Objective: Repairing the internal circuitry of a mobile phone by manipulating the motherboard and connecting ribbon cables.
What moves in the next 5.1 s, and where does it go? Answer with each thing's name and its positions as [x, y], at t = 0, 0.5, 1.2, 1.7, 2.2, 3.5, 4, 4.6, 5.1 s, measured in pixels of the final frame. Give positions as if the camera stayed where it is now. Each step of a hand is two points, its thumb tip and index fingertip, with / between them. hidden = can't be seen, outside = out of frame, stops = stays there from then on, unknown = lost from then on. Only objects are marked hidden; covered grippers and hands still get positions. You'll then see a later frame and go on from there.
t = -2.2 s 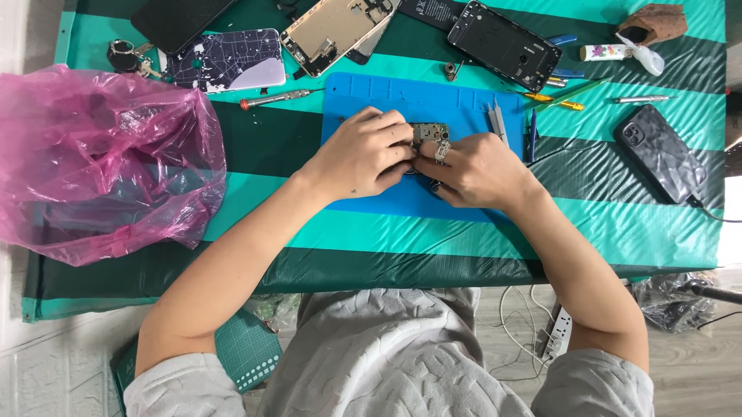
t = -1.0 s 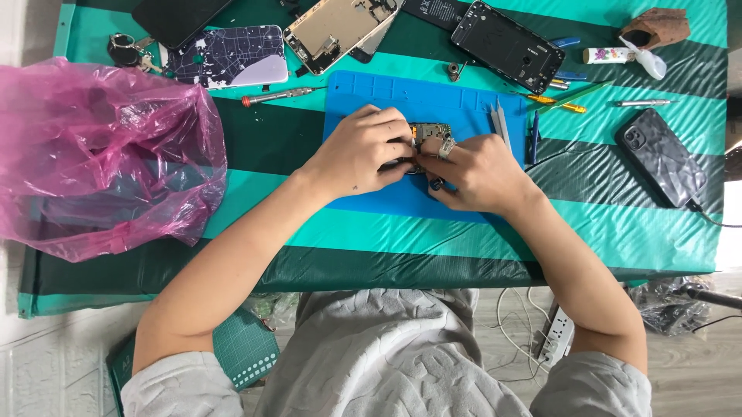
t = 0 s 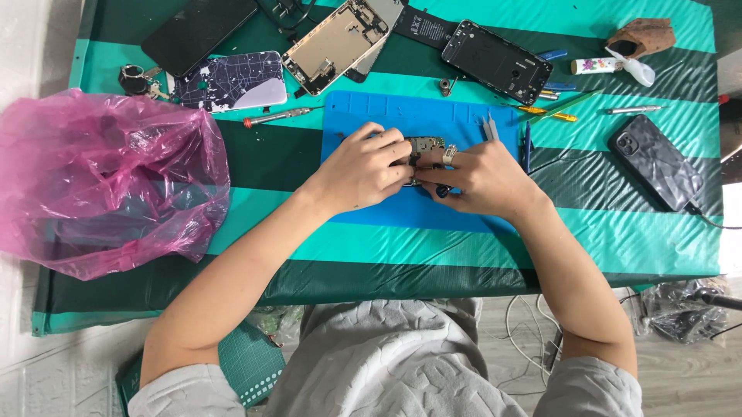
opened phone with exposed motherboard: [409, 160] [410, 160] [407, 161] [403, 164] [400, 163] [412, 161] [414, 177] [421, 191] [422, 187]
black precision screwdriver: [442, 190] [436, 195] [442, 179] [471, 173] [480, 160] [476, 148] stops
left hand: [411, 171]/[402, 175] [407, 170]/[399, 177] [411, 169]/[401, 174] [414, 175]/[413, 132] [415, 175]/[404, 132] [421, 168]/[396, 147] [422, 181]/[400, 161] [429, 195]/[414, 183] [430, 192]/[417, 181]
right hand: [426, 177]/[424, 180] [423, 182]/[425, 182] [428, 184]/[430, 167] [429, 192]/[436, 145] [460, 158]/[463, 120] [421, 174]/[434, 175] [434, 179]/[443, 184] [431, 193]/[427, 186] [433, 189]/[425, 182]

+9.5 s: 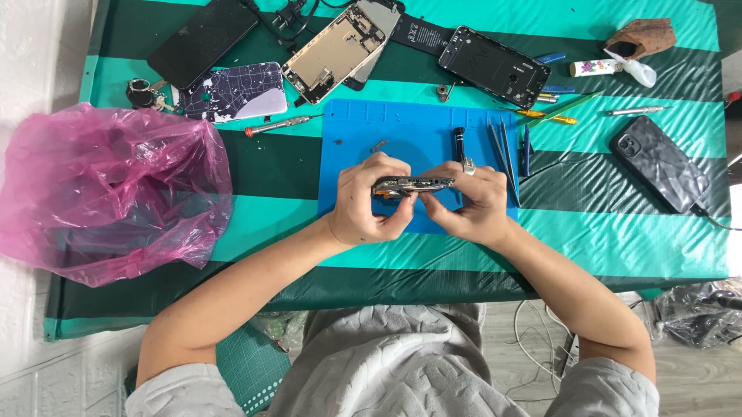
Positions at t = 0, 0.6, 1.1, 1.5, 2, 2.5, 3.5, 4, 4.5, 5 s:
left hand: [416, 189]/[406, 175] [414, 187]/[402, 163] [418, 186]/[406, 160] [421, 185]/[410, 161] [422, 191]/[415, 162] [419, 187]/[415, 159] [421, 197]/[418, 178] [421, 196]/[415, 182] [421, 194]/[407, 190] [422, 192]/[411, 188]

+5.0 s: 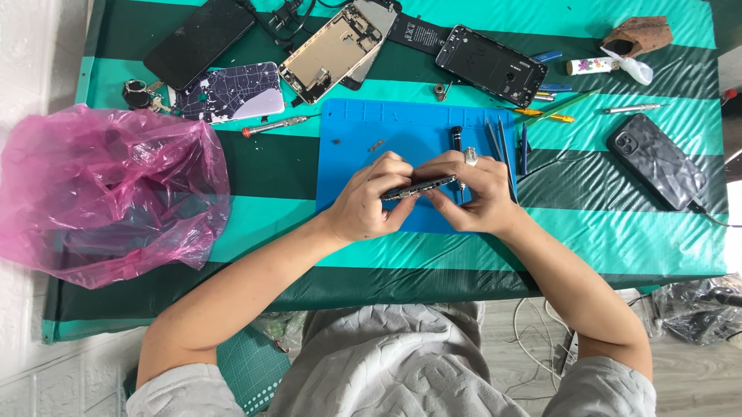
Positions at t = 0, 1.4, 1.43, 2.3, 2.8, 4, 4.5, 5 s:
opened phone with exposed motherboard: [417, 188] [419, 183] [419, 183] [420, 189] [421, 195] [418, 160] [403, 145] [389, 160]
black precision screwdriver: [457, 148] [457, 148] [457, 148] [457, 148] [457, 148] hidden [460, 176] [462, 162]
left hand: [420, 191]/[410, 187] [421, 189]/[414, 178] [421, 189]/[414, 178] [419, 187]/[412, 182] [421, 197]/[413, 189] [422, 180]/[400, 124] [393, 186]/[396, 96] [373, 190]/[404, 106]
right hand: [423, 186]/[415, 179] [425, 188]/[419, 177] [424, 187]/[419, 177] [422, 184]/[418, 177] [426, 190]/[421, 185] [422, 161]/[435, 177] [472, 144]/[446, 155] [458, 154]/[460, 128]

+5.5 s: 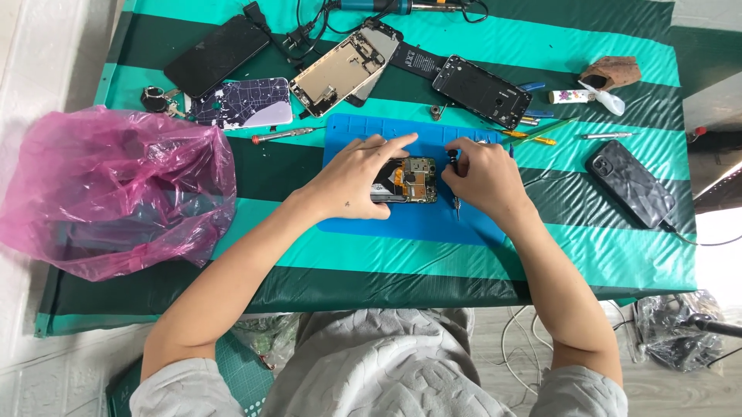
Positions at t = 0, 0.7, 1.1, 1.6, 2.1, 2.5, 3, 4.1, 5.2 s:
opened phone with exposed motherboard: [392, 180] [398, 177] [396, 175] [402, 166] [401, 166] [405, 166] [403, 164] [400, 171] [400, 171]
black precision screwdriver: [454, 181] [455, 181] [455, 181] [455, 181] [455, 181] [455, 181] [455, 181] [461, 154] [467, 151]
small metal connector bracket: hidden hidden hidden hidden hidden hidden hidden [374, 151] [384, 140]
left hand: [379, 205]/[417, 136] [380, 205]/[391, 180] [381, 205]/[389, 180] [386, 200]/[416, 139] [378, 203]/[396, 131] [382, 201]/[401, 146] [380, 197]/[403, 143] [366, 143]/[368, 148] [379, 137]/[374, 140]
right hand: [453, 169]/[447, 150] [458, 152]/[460, 141] [456, 153]/[458, 143] [494, 134]/[488, 126] [496, 127]/[494, 119] [509, 105]/[510, 107] [497, 127]/[498, 122] [462, 163]/[444, 136] [466, 149]/[445, 124]

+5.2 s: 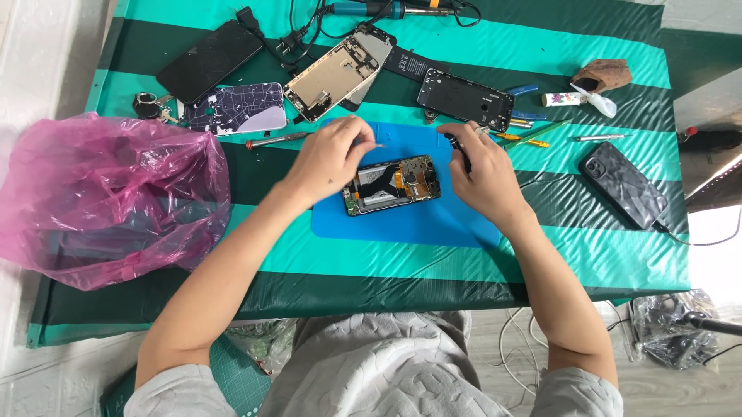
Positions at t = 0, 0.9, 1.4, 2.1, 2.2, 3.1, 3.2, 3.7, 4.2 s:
black precision screwdriver: [461, 156] [453, 246] [460, 240] [454, 220] [457, 225] [429, 224] [429, 221] [422, 227] [474, 194]
small metal connector bracket: [379, 146] [407, 196] [411, 194] [408, 189] [411, 190] stops
left hand: [373, 143]/[369, 145] [392, 201]/[403, 200] [401, 190]/[407, 186] [407, 201]/[413, 202] [404, 189]/[405, 188] [398, 211]/[394, 186] [400, 207]/[394, 187] [403, 204]/[405, 189] [403, 204]/[407, 193]
right hand: [461, 153]/[439, 129] [420, 214]/[415, 216] [423, 203]/[419, 210] [412, 192]/[409, 199] [418, 195]/[414, 197] [416, 200]/[417, 202] [422, 197]/[419, 197] [421, 209]/[417, 203] [475, 194]/[451, 181]

